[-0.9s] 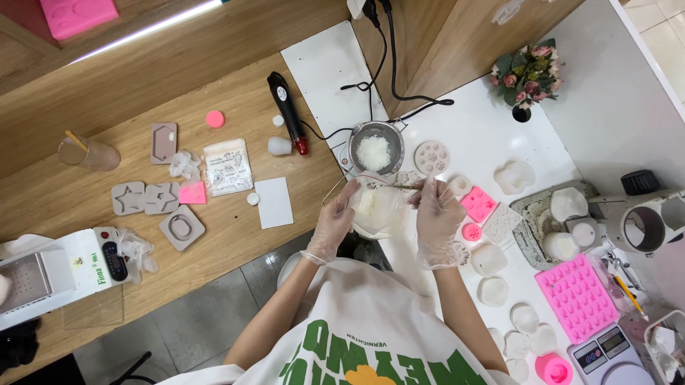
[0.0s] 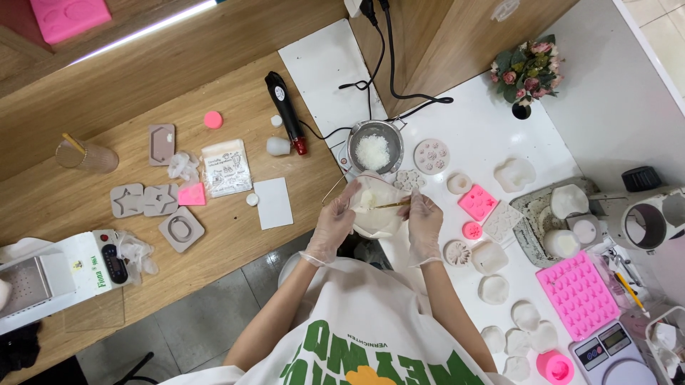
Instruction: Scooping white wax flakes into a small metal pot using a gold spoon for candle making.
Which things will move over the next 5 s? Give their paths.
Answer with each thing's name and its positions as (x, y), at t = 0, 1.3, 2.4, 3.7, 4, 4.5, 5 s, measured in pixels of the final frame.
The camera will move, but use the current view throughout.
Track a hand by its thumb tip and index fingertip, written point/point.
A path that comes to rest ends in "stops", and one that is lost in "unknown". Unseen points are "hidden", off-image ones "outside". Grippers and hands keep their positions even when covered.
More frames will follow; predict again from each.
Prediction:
gold spoon: (392, 204) (419, 169) (388, 207) (406, 186) (375, 200) (384, 206) (405, 194)
right hand: (415, 192)/(403, 200) (448, 163)/(431, 168) (418, 195)/(404, 204) (431, 181)/(415, 191) (388, 202)/(386, 205) (411, 192)/(397, 201) (443, 178)/(426, 190)

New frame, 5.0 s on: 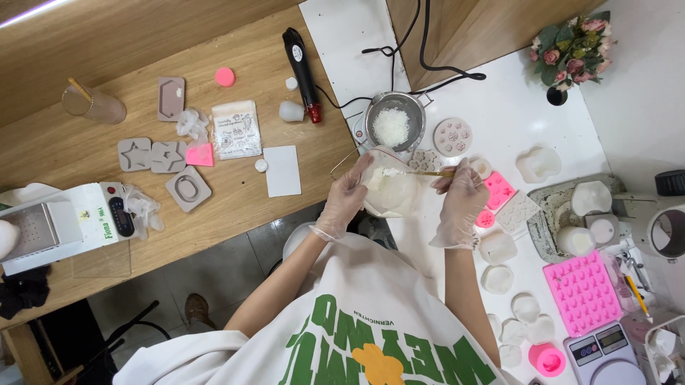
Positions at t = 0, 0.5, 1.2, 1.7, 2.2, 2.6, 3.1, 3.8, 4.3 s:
gold spoon: (424, 173) (401, 122) (391, 181) (400, 182) (419, 176) (430, 122) (425, 140) (387, 181) (408, 186)
right hand: (467, 160)/(447, 171) (425, 114)/(414, 123) (405, 182)/(405, 183) (429, 172)/(414, 180) (460, 164)/(442, 173) (470, 115)/(450, 122) (446, 141)/(438, 151) (398, 174)/(394, 171) (443, 178)/(426, 184)

